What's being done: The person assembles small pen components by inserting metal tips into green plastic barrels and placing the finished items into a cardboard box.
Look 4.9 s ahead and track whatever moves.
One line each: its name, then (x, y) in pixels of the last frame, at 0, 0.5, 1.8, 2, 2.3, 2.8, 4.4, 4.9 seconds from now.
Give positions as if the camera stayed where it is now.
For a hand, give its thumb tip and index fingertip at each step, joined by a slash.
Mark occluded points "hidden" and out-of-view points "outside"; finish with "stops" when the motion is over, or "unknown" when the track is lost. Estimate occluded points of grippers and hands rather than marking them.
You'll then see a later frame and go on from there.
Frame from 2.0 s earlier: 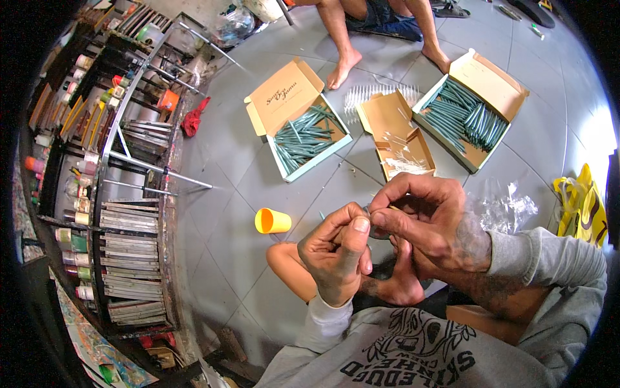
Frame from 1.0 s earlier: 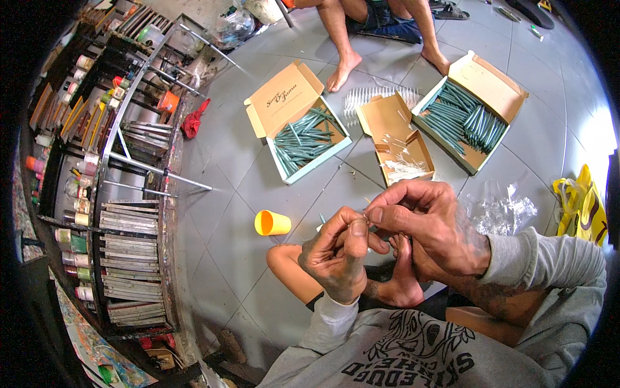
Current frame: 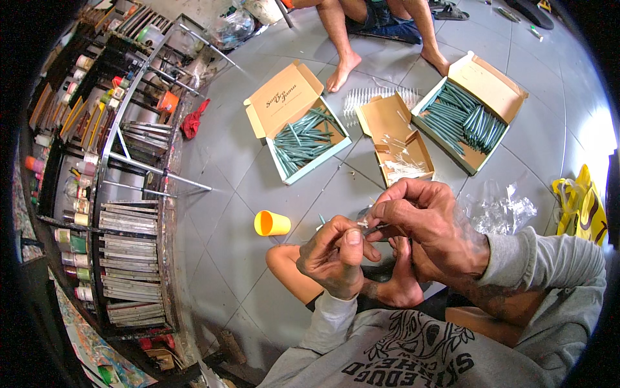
clear film strip with white print: (364, 224) (349, 219) (351, 213) (348, 209) (348, 207) (370, 207) hidden (336, 236)
left hand: (352, 228)/(359, 232) (324, 222)/(338, 216) (323, 209)/(341, 203) (317, 212)/(333, 197) (318, 217)/(333, 199) (356, 216)/(352, 202) (307, 264)/(295, 257) (323, 210)/(330, 216)
right hand: (384, 207)/(378, 215) (386, 197)/(380, 210) (390, 228)/(383, 212) (379, 239)/(384, 212) (374, 231)/(381, 216) (386, 213)/(385, 210) (371, 192)/(373, 190) (334, 224)/(337, 226)

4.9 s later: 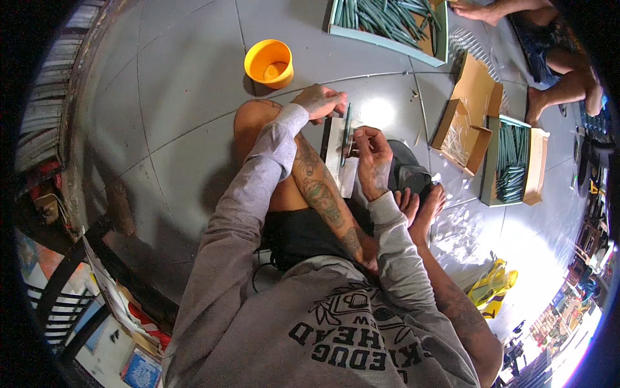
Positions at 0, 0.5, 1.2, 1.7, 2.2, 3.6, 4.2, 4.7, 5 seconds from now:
clear film strip with white print: (350, 144) (349, 130) stops
left hand: (348, 96)/(342, 104) (352, 115)/(347, 112) (349, 106)/(343, 111) (347, 112)/(338, 115) (348, 114)/(340, 115) (351, 107)/(343, 110) (350, 109)/(344, 111) (353, 113)/(338, 111) (354, 115)/(343, 115)

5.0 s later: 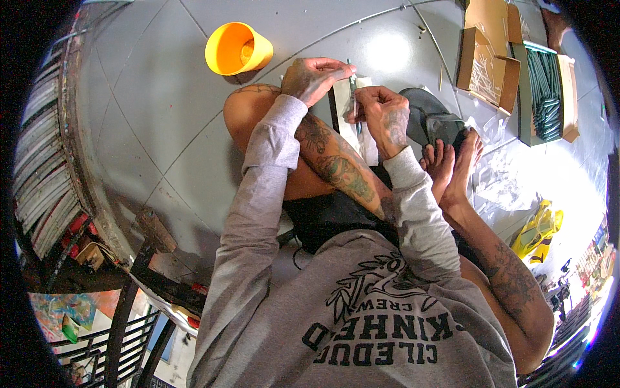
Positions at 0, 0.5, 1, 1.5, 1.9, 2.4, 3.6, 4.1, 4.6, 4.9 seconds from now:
left hand: (357, 70)/(345, 72) (355, 72)/(344, 72) (357, 72)/(344, 72) (356, 73)/(341, 70) (356, 74)/(340, 69) (356, 81)/(340, 71) (351, 73)/(332, 68) (357, 88)/(341, 69) (362, 86)/(345, 69) (363, 86)/(343, 70)
right hand: (361, 92)/(358, 96) (360, 91)/(358, 96) (357, 92)/(359, 99) (357, 93)/(358, 100) (356, 94)/(358, 100) (353, 91)/(358, 102) (352, 89)/(353, 101) (357, 91)/(366, 98) (361, 95)/(369, 102) (357, 97)/(363, 107)

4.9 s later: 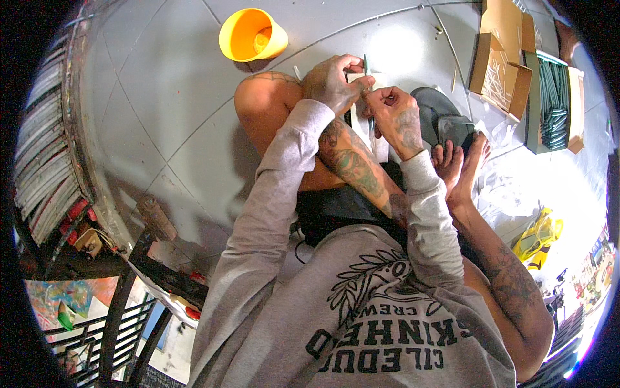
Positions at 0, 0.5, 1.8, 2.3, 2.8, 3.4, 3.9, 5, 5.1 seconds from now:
clear film strip with white print: (367, 91) (368, 97) (367, 101) (368, 103) (368, 105) (369, 107) stops
left hand: (376, 82)/(357, 64) (377, 82)/(357, 64) (377, 90)/(368, 77) stops
right hand: (370, 93)/(375, 103) (373, 104)/(367, 113) (372, 108)/(369, 114) (363, 117)/(370, 115) (371, 117)/(374, 120) (374, 119)/(377, 123) (375, 120)/(377, 126) (374, 126)/(376, 132) (375, 126)/(378, 131)

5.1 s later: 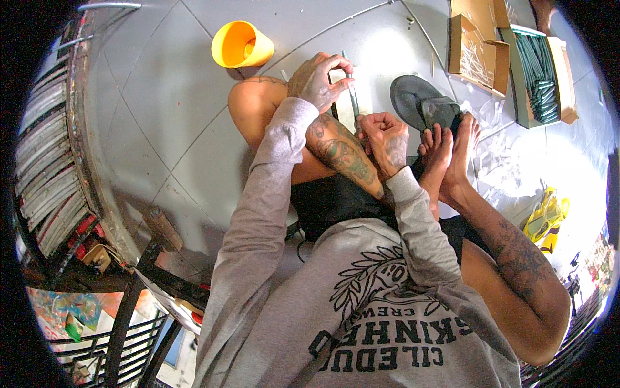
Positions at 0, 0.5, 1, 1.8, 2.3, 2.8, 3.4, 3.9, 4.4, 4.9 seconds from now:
clear film strip with white print: (356, 105) (352, 84) (349, 76) (348, 79) (349, 79) (352, 94) (352, 101) (354, 105) (356, 109) (357, 114)
left hand: (356, 83)/(348, 72) (353, 83)/(335, 69) (349, 82)/(340, 72) (347, 90)/(339, 81) (353, 88)/(345, 82) (347, 90)/(341, 81) (339, 87)/(348, 85) (343, 88)/(349, 87) stops
right hand: (362, 119)/(366, 124) (355, 88)/(359, 79) (355, 75)/(355, 74) (350, 70)/(351, 70) (353, 67)/(355, 68) (367, 94)/(363, 112) (359, 117)/(357, 121) (364, 123)/(359, 126) (368, 135)/(362, 128) (368, 132)/(363, 133)

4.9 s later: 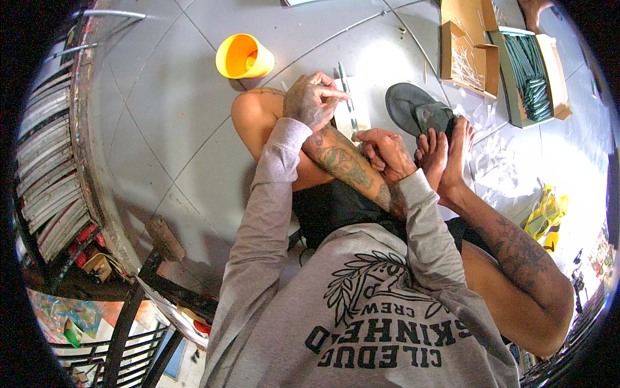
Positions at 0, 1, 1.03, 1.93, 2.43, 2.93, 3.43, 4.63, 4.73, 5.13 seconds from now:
clear film strip with white print: (355, 123) (360, 140) (360, 140) (361, 140) (359, 139) (351, 106) (352, 109) (358, 131) (358, 133) (362, 139)
left hand: (340, 101)/(346, 97) (340, 104)/(346, 106) (342, 104)/(347, 107) (353, 99)/(348, 91) (350, 97)/(344, 90) (352, 94)/(347, 88) (356, 95)/(351, 87) (357, 108)/(353, 92) stops
right hand: (365, 140)/(361, 141) (369, 140)/(363, 145) (369, 141)/(363, 145) (370, 145)/(365, 148) (366, 142)/(367, 144) (355, 116)/(356, 99) (358, 109)/(360, 104) (361, 135)/(372, 141) (364, 136)/(374, 142) (369, 139)/(376, 144)

